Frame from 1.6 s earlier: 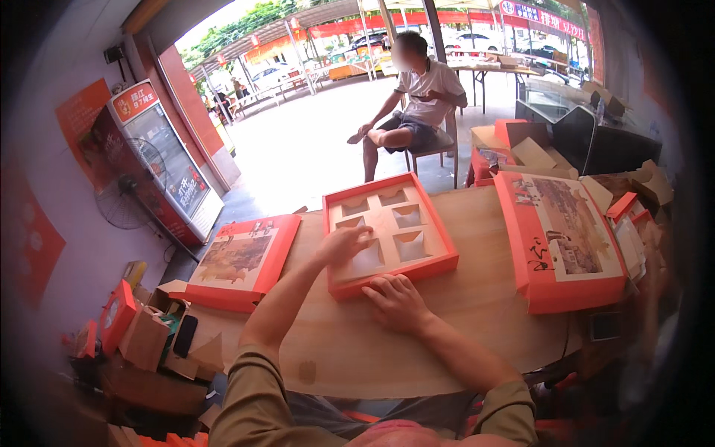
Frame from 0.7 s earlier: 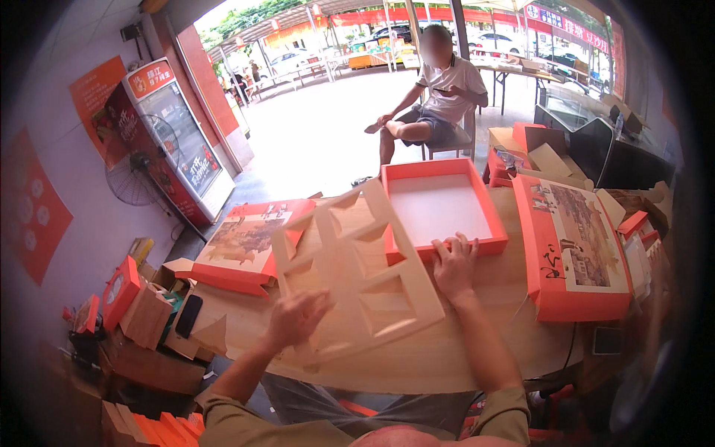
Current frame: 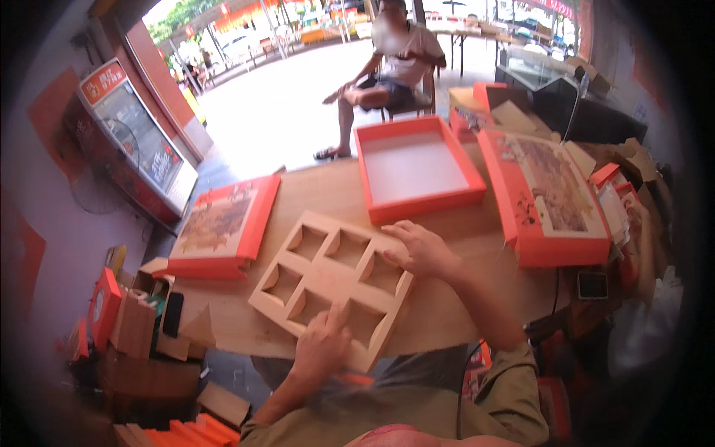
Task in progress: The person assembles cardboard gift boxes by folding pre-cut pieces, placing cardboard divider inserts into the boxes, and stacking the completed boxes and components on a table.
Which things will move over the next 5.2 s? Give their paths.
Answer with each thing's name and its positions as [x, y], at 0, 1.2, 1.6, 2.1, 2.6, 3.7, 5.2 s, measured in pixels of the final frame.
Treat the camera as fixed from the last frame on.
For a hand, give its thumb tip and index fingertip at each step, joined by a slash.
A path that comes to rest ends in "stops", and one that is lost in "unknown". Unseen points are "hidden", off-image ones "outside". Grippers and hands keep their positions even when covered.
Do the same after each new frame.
tan cardboard divider insert: [332, 285] [336, 291] [340, 289] [338, 298] [340, 298] [335, 300] [338, 293]
left hand: [348, 330]/[337, 304] [317, 320]/[296, 282] [318, 293]/[297, 259] [317, 305]/[299, 268] [334, 263]/[317, 229] [341, 265]/[331, 232] [354, 300]/[353, 258]
right hand: [388, 253]/[388, 229] [372, 299]/[381, 242] [368, 300]/[372, 250] [365, 312]/[367, 262] [363, 313]/[367, 265] [385, 292]/[385, 252] [380, 295]/[385, 244]

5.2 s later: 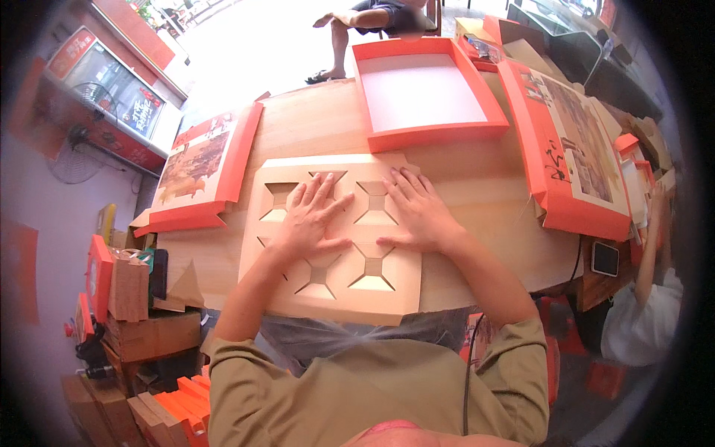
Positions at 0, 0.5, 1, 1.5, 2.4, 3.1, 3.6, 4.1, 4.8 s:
tan cardboard divider insert: [333, 237] [324, 238] [327, 235] [325, 234] [325, 236] [323, 236] [322, 257] [316, 271] [213, 122]
left hand: [351, 245]/[350, 195] [350, 239]/[347, 191] [330, 208]/[296, 171] [332, 206]/[299, 170] [330, 205]/[298, 171] [303, 320]/[303, 305] [298, 320]/[302, 317] [282, 329]/[284, 330] [146, 180]/[144, 174]
right hand: [381, 239]/[388, 180] [383, 239]/[391, 181] [382, 239]/[390, 182] [382, 238]/[382, 189] [375, 240]/[371, 198] [375, 241]/[371, 200] [382, 232]/[382, 193] [398, 203]/[394, 184] [402, 189]/[393, 169]

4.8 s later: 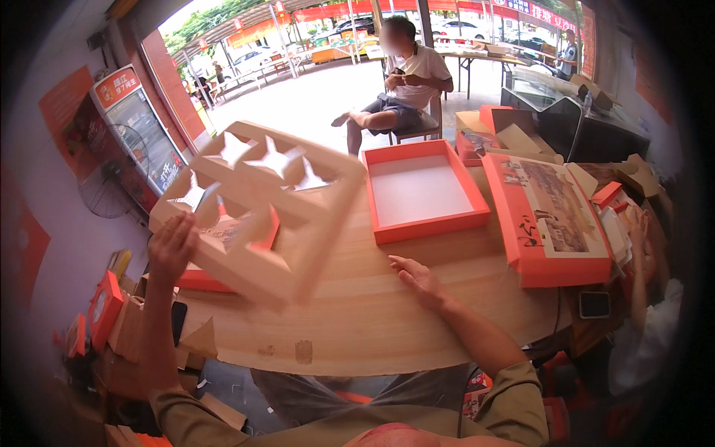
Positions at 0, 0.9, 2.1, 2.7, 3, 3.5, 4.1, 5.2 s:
tan cardboard divider insert: [255, 205] [218, 244] stops
red box tray with white interior: [422, 191] [422, 191] [422, 191] [382, 199] [401, 208] [380, 225] [373, 214] [370, 221]
left hand: [191, 236]/[192, 231] [235, 267]/[219, 261] [376, 258]/[376, 231] [385, 262]/[379, 256] [401, 284]/[399, 268] [359, 276]/[359, 268] [368, 274]/[360, 265] [381, 273]/[362, 267]
right hand: [399, 272]/[393, 257] [396, 282]/[393, 265] [393, 283]/[391, 273] [416, 244]/[425, 233] [424, 250]/[434, 233] [439, 249]/[437, 227] [433, 259]/[438, 219] [437, 244]/[433, 222]

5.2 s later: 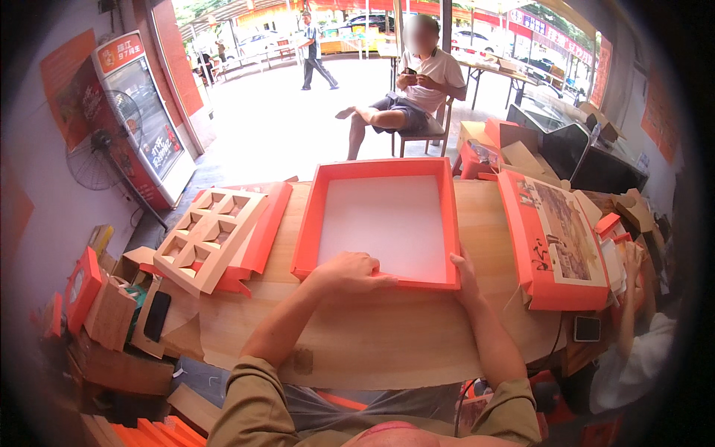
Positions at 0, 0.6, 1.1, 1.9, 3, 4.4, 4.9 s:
red box tray with white interior: [381, 223] [382, 218] [383, 215] [372, 215] [382, 242] [383, 235] [395, 235]
left hand: [393, 282]/[370, 272] [394, 283]/[369, 266] [393, 302]/[369, 266] [420, 313]/[414, 281] [328, 261]/[332, 248] [314, 286]/[317, 275] [350, 316]/[359, 302]
right hand: [452, 256]/[447, 233] [446, 260]/[450, 233] [438, 272]/[454, 236] [421, 281]/[437, 247] [458, 258]/[447, 240] [422, 281]/[416, 270] [405, 329]/[404, 314]

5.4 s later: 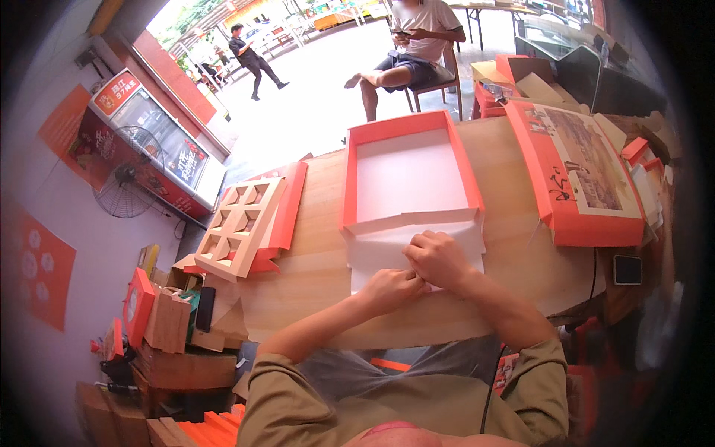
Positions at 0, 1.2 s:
left hand: [418, 288]/[418, 285] [389, 229]/[398, 216]
right hand: [416, 258]/[412, 253] [431, 238]/[426, 224]

